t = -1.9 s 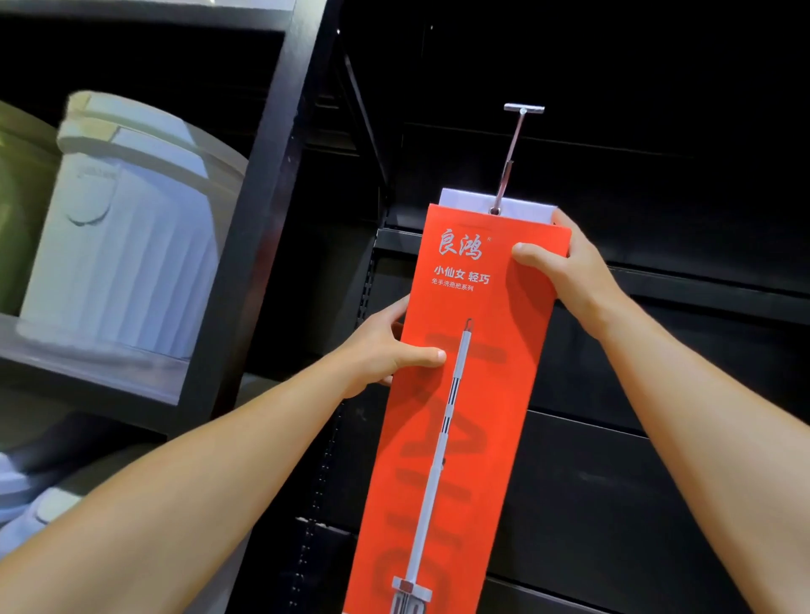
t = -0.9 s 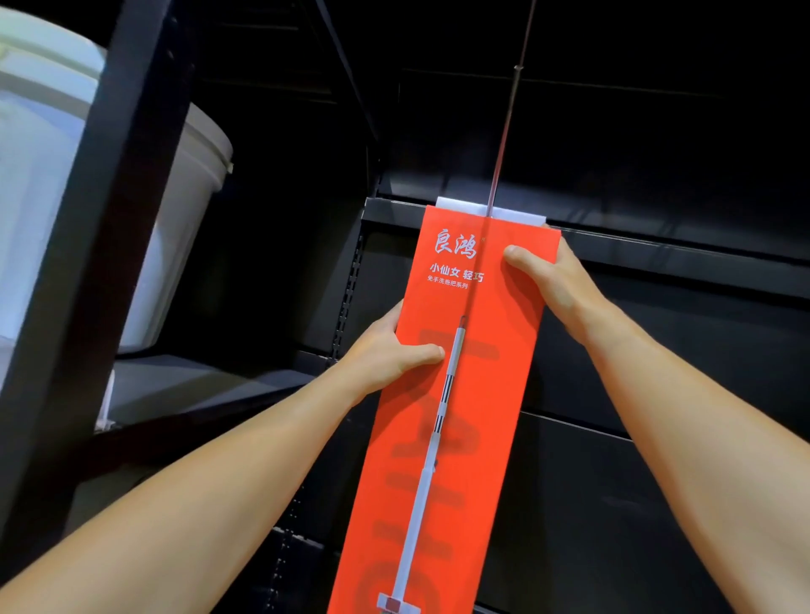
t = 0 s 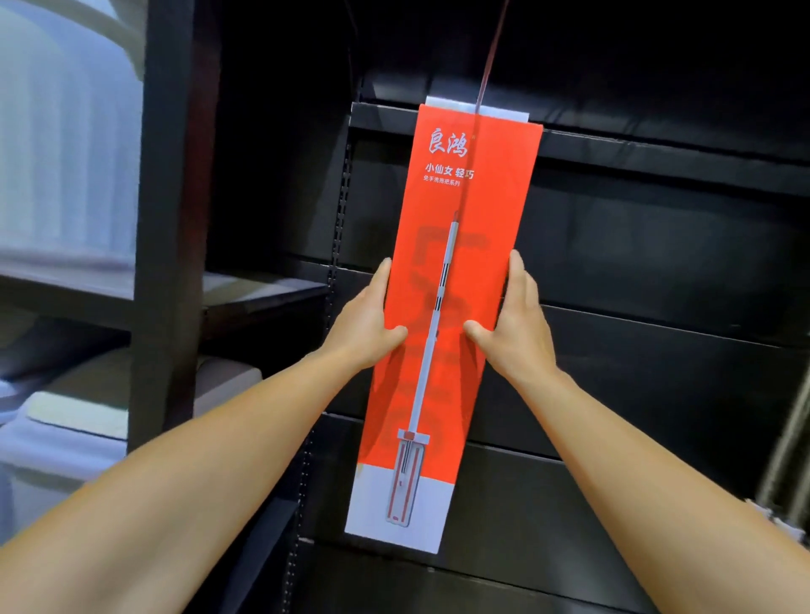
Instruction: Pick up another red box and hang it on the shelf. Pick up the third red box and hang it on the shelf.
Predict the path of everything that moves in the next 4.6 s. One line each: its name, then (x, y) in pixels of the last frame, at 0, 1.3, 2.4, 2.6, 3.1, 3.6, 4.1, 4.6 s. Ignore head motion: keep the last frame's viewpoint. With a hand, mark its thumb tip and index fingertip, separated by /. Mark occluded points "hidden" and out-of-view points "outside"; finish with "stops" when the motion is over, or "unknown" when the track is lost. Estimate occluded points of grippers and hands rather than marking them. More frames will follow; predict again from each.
tall red mop box: (434, 332) (405, 392) stops

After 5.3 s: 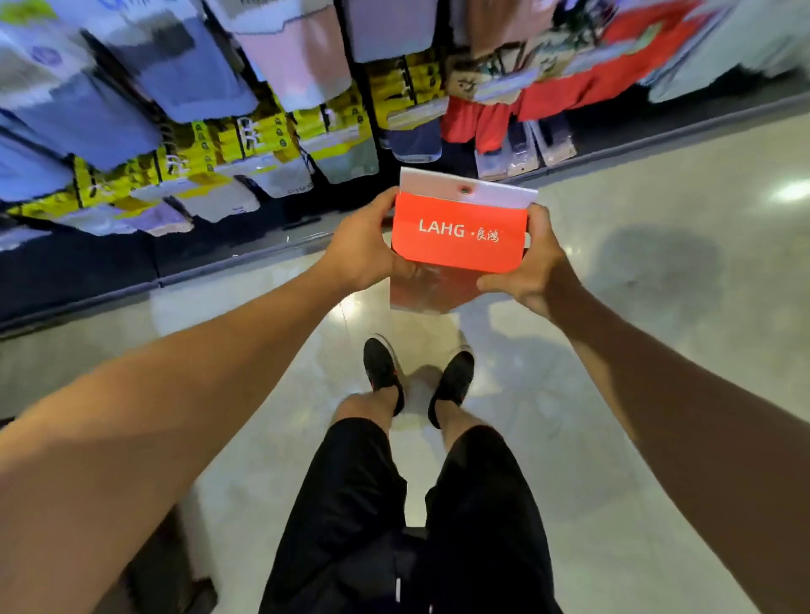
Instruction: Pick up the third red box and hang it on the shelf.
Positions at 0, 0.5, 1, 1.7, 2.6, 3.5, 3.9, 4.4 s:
tall red mop box: (449, 260) (558, 389) outside outside hidden hidden hidden hidden
left hand: (423, 271)/(414, 194) (549, 481)/(640, 349) outside unknown
right hand: (484, 286)/(509, 218) (608, 514)/(751, 453) outside unknown

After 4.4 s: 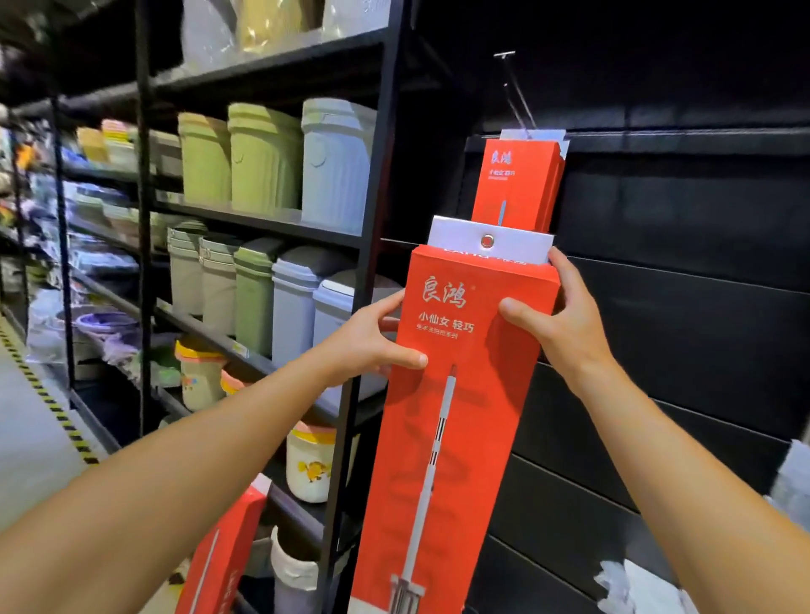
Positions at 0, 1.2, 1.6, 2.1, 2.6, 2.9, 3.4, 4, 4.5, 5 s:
tall red mop box: (439, 443) (444, 227) (463, 214) (469, 222) (475, 232) (478, 236) (488, 236) (483, 254) stops
left hand: (427, 361)/(428, 295) (440, 170)/(444, 131) (458, 157)/(463, 126) (465, 168)/(469, 136) (472, 173)/(474, 147) (477, 176)/(480, 160) (495, 176)/(491, 160) (485, 218)/(483, 212) (472, 248)/(458, 213) (467, 257)/(466, 214)
right hand: (500, 300)/(536, 243) (473, 112)/(490, 86) (493, 105)/(506, 85) (502, 122)/(512, 104) (501, 123)/(520, 105) (508, 130)/(523, 119) (515, 134)/(535, 124) (506, 211)/(523, 203) (503, 229)/(537, 205) (500, 257)/(517, 217)

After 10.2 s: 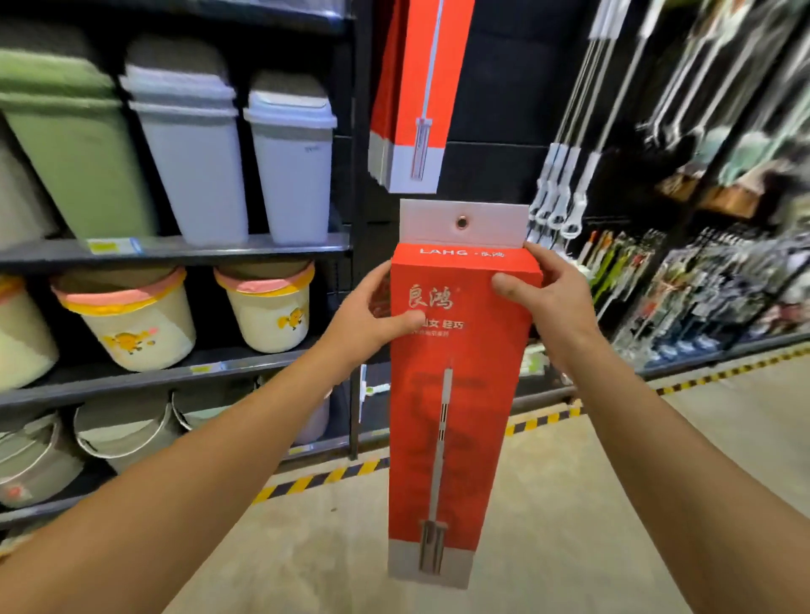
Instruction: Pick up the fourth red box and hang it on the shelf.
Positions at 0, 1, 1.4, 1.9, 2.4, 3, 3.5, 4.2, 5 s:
tall red mop box: (447, 411) (492, 189) (503, 115) (481, 28) outside outside outside (463, 17) (469, 9)
left hand: (430, 311)/(411, 263) (501, 113)/(477, 75) (508, 47)/(487, 7) outside outside outside outside outside (446, 9)/outside
right hand: (486, 279)/(505, 246) (562, 28)/outside outside outside outside outside outside outside (479, 19)/outside

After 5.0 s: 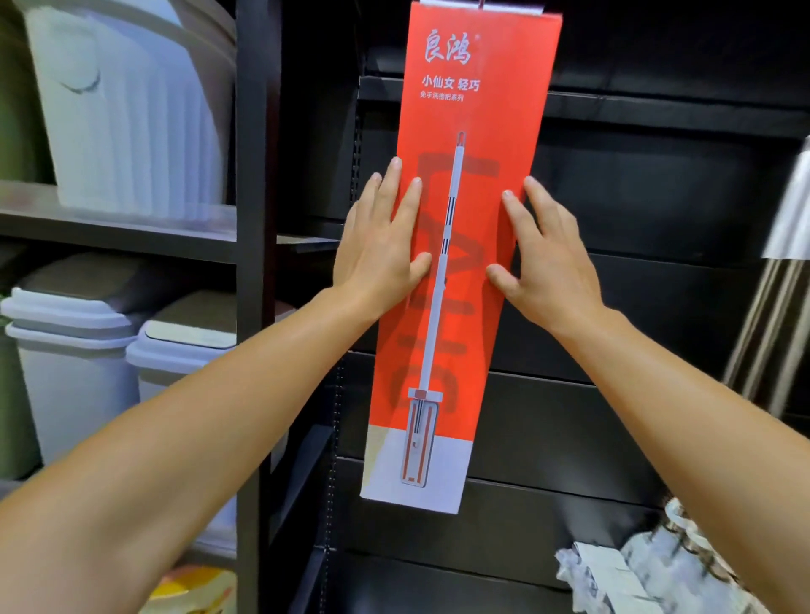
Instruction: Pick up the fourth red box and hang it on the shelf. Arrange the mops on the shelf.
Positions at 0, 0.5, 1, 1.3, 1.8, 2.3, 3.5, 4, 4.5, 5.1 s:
white mop with steel handle: (809, 478) (809, 478) (809, 478) (809, 478) (809, 478) outside (780, 465) stops
left hand: (429, 252)/(409, 178) (522, 397)/(511, 328) outside/(770, 532) outside/(798, 549) outside/(805, 498) outside/(804, 498) (800, 500)/(769, 470) (800, 503)/(760, 463) (789, 500)/(754, 461) (792, 499)/(756, 468)
right hand: (491, 266)/(515, 191) (635, 431)/(649, 353) outside outside outside outside (793, 456)/(778, 436) (795, 459)/(775, 428) (788, 456)/(769, 425) (794, 453)/(782, 430)

